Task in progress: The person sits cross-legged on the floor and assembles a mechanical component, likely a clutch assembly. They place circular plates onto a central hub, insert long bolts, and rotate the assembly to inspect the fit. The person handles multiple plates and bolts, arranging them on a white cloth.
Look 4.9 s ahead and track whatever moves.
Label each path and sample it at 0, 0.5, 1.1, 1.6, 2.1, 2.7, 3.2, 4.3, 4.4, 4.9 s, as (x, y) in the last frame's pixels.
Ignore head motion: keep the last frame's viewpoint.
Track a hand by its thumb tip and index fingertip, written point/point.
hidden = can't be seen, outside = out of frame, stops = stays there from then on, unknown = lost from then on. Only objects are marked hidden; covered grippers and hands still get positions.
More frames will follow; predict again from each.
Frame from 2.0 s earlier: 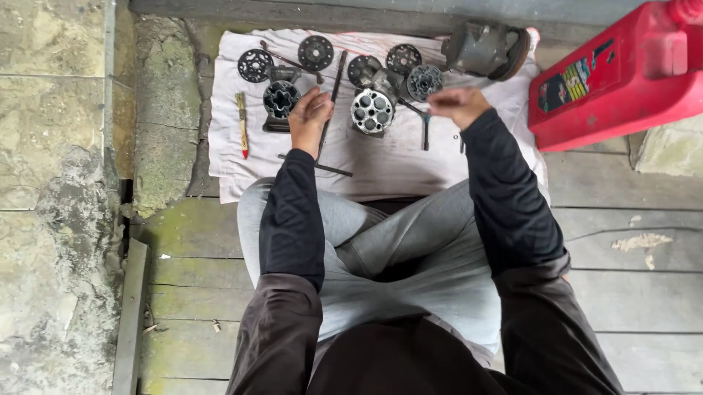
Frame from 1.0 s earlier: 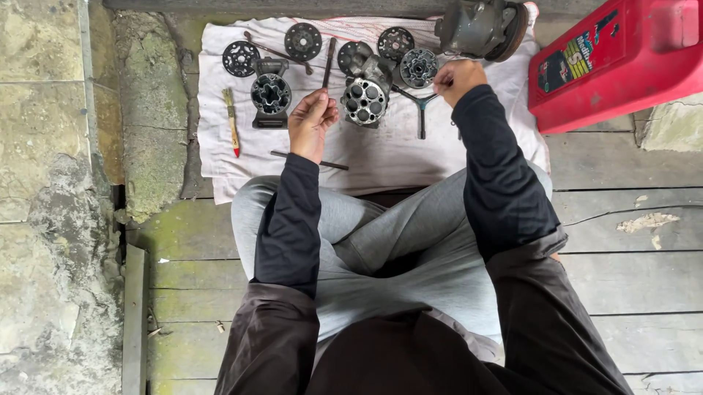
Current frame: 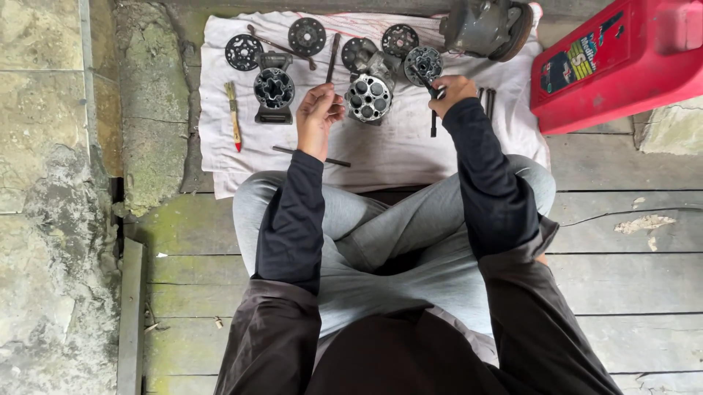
black Y-shaped socket wrench: (435, 94) (377, 94) (371, 88) (381, 83) (398, 87) (401, 83) (409, 80) (402, 75) (406, 73) (401, 65)
metal cylinder block with shiny bored face: (368, 97) (368, 97) (368, 97) (368, 97) (380, 91) (380, 87) (387, 84) (371, 85) (373, 79) (369, 85)
left hand: (331, 92)/(332, 87) (370, 118)/(371, 103) (368, 100)/(372, 87) (375, 99)/(378, 85) (385, 102)/(386, 86) (393, 96)/(381, 97) (399, 91)/(387, 83) (398, 90)/(387, 93) (402, 81)/(391, 80) (399, 82)/(397, 105)
right hand: (433, 101)/(433, 87) (388, 108)/(372, 102) (419, 95)/(414, 80) (403, 101)/(402, 87) (399, 102)/(400, 87) (387, 114)/(400, 77) (383, 115)/(401, 58) (364, 107)/(391, 57) stops

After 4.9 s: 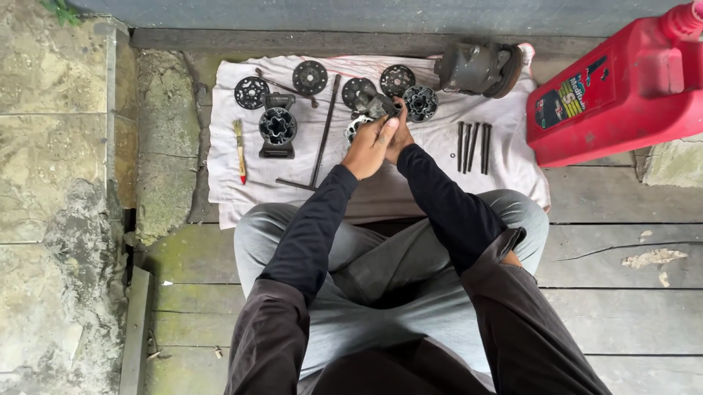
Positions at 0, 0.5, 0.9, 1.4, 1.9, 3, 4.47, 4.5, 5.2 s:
black Y-shaped socket wrench: (388, 113) (387, 117) (382, 114) (317, 129) (323, 135) (357, 133) (383, 120) stops
left hand: (393, 122)/(392, 142) (389, 119)/(392, 142) (388, 118)/(384, 144) (316, 113)/(326, 125) (322, 121)/(332, 134) (356, 125)/(368, 133) (374, 109)/(386, 107) (374, 110)/(385, 107) (390, 116)/(337, 71)
right hand: (369, 141)/(394, 97) (371, 140)/(394, 102) (399, 104)/(397, 97) (373, 142)/(406, 84) (432, 124)/(434, 125) (396, 122)/(395, 90) stops

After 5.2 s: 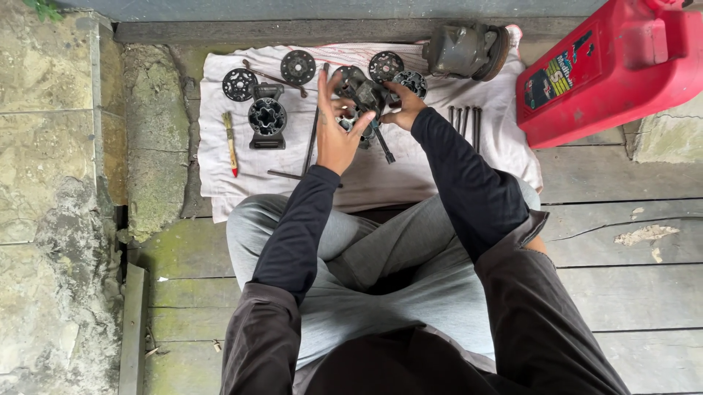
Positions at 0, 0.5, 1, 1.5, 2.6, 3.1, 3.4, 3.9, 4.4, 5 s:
black Y-shaped socket wrench: (372, 121) (369, 122) (371, 123) (373, 125) (378, 131) (372, 128) (307, 98) (294, 117) (300, 117) (308, 124)
left hand: (377, 116)/(319, 73) (374, 114)/(358, 81) (372, 141)/(360, 105) (379, 137)/(380, 101) (387, 141)/(378, 116) (381, 136)/(372, 112) (321, 95)/(318, 81) (293, 113)/(300, 117) (299, 112)/(304, 114) (308, 118)/(314, 121)
right hand: (383, 120)/(385, 83) (378, 120)/(387, 82) (378, 122)/(388, 87) (374, 123)/(386, 87) (359, 138)/(379, 80) (358, 147)/(378, 82) (364, 150)/(384, 83) (359, 103)/(363, 87) (369, 99)/(360, 96) (367, 102)/(365, 98)

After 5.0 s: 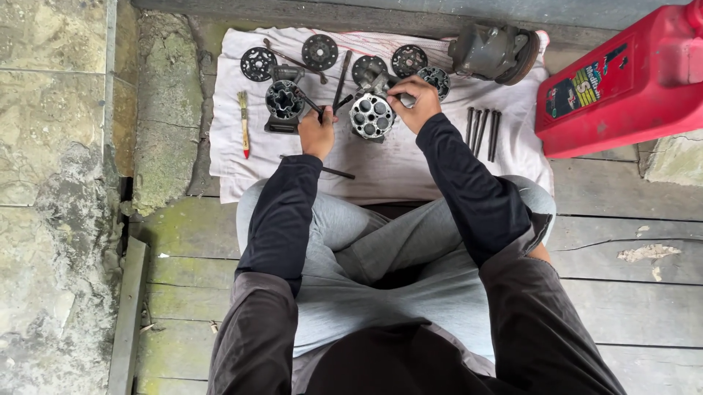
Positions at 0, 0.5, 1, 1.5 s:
black Y-shaped socket wrench: (326, 114) (334, 116) (335, 117) (341, 134)
left hand: (327, 108)/(332, 113) (341, 114)/(343, 112) (345, 122)/(344, 118) (343, 143)/(344, 140)

